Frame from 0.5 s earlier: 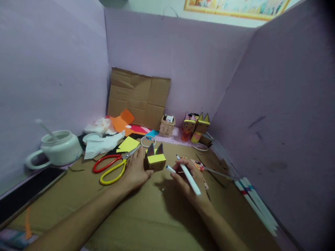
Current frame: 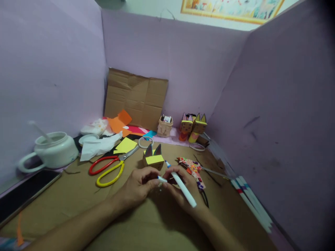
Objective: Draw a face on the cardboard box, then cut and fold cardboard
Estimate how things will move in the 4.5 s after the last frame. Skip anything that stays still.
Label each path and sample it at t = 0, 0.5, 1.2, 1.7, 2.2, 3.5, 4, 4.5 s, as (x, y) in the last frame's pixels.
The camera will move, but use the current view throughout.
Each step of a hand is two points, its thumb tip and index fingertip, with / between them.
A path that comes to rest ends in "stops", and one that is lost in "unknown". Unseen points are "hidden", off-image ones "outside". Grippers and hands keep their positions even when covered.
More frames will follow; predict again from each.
white marker with blue band: (181, 185) (190, 177) (181, 183) (171, 173) (162, 190) (243, 193) (257, 200) hidden
white marker cap: (162, 180) (154, 170) (159, 176) (153, 171) (144, 187) hidden hidden hidden
left hand: (163, 182)/(165, 179) (156, 169)/(152, 168) (161, 174)/(156, 174) (157, 170)/(152, 170) (156, 167)/(155, 184) unknown
right hand: (163, 185)/(166, 175) (178, 170)/(172, 172) (165, 181)/(169, 179) (181, 173)/(172, 171) (160, 192)/(156, 192) (260, 206)/(246, 189) (257, 202)/(250, 194) (230, 177)/(228, 169)

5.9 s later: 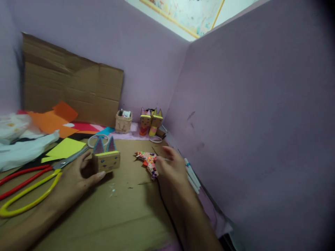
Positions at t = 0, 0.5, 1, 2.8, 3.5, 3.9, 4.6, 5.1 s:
cardboard cat-head box: hidden (107, 160) (108, 165) hidden (114, 166) stops
white marker with blue band: hidden hidden (179, 174) (140, 156) (148, 175) (140, 185) (138, 185) (137, 185)
white marker cap: hidden hidden (168, 161) hidden (90, 174) stops
right hand: (160, 159)/(162, 150) (192, 175)/(191, 173) (181, 179)/(176, 176) (130, 163)/(137, 146) (136, 172)/(134, 174) (129, 181)/(125, 181) (128, 181)/(124, 181) (127, 182)/(123, 182)

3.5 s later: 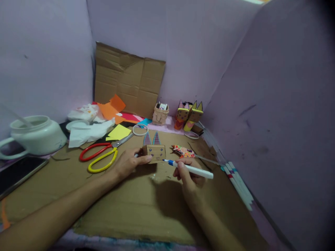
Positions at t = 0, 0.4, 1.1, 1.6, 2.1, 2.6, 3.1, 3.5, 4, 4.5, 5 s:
white marker with blue band: (191, 169) (182, 176) (180, 176) (179, 175) (183, 172) (182, 172) (182, 171) (188, 169) (181, 171) (178, 171) (178, 171)
right hand: (178, 162)/(175, 164) (171, 169)/(167, 168) (169, 169)/(166, 168) (168, 170)/(165, 169) (173, 165)/(170, 166) (172, 166)/(168, 167) (171, 165)/(168, 167) (178, 162)/(175, 163) (171, 166)/(167, 167) (169, 166)/(165, 167) (168, 166)/(164, 167)

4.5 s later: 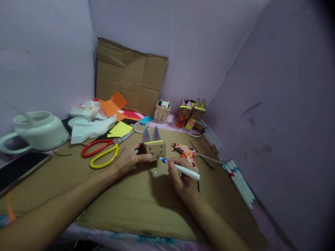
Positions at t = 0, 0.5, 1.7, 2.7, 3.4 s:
white marker with blue band: (180, 169) (179, 169) (187, 166) (180, 172) (170, 176)
white marker cap: (136, 151) (136, 152) (140, 163) (145, 173) (142, 178)
left hand: (153, 156)/(152, 149) (152, 156)/(152, 149) (141, 164)/(152, 147) (152, 176)/(160, 159) (157, 160)/(163, 163)
right hand: (170, 163)/(167, 164) (169, 163)/(166, 164) (181, 160)/(175, 165) (170, 168)/(165, 173) (160, 177)/(162, 175)

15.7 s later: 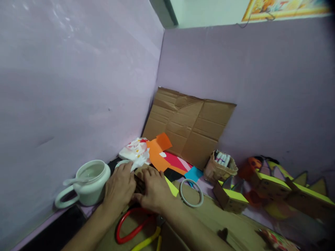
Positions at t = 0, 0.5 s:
small flat cardboard scrap: (142, 173) (155, 166)
right hand: (134, 198)/(140, 175) (158, 168)/(152, 163)

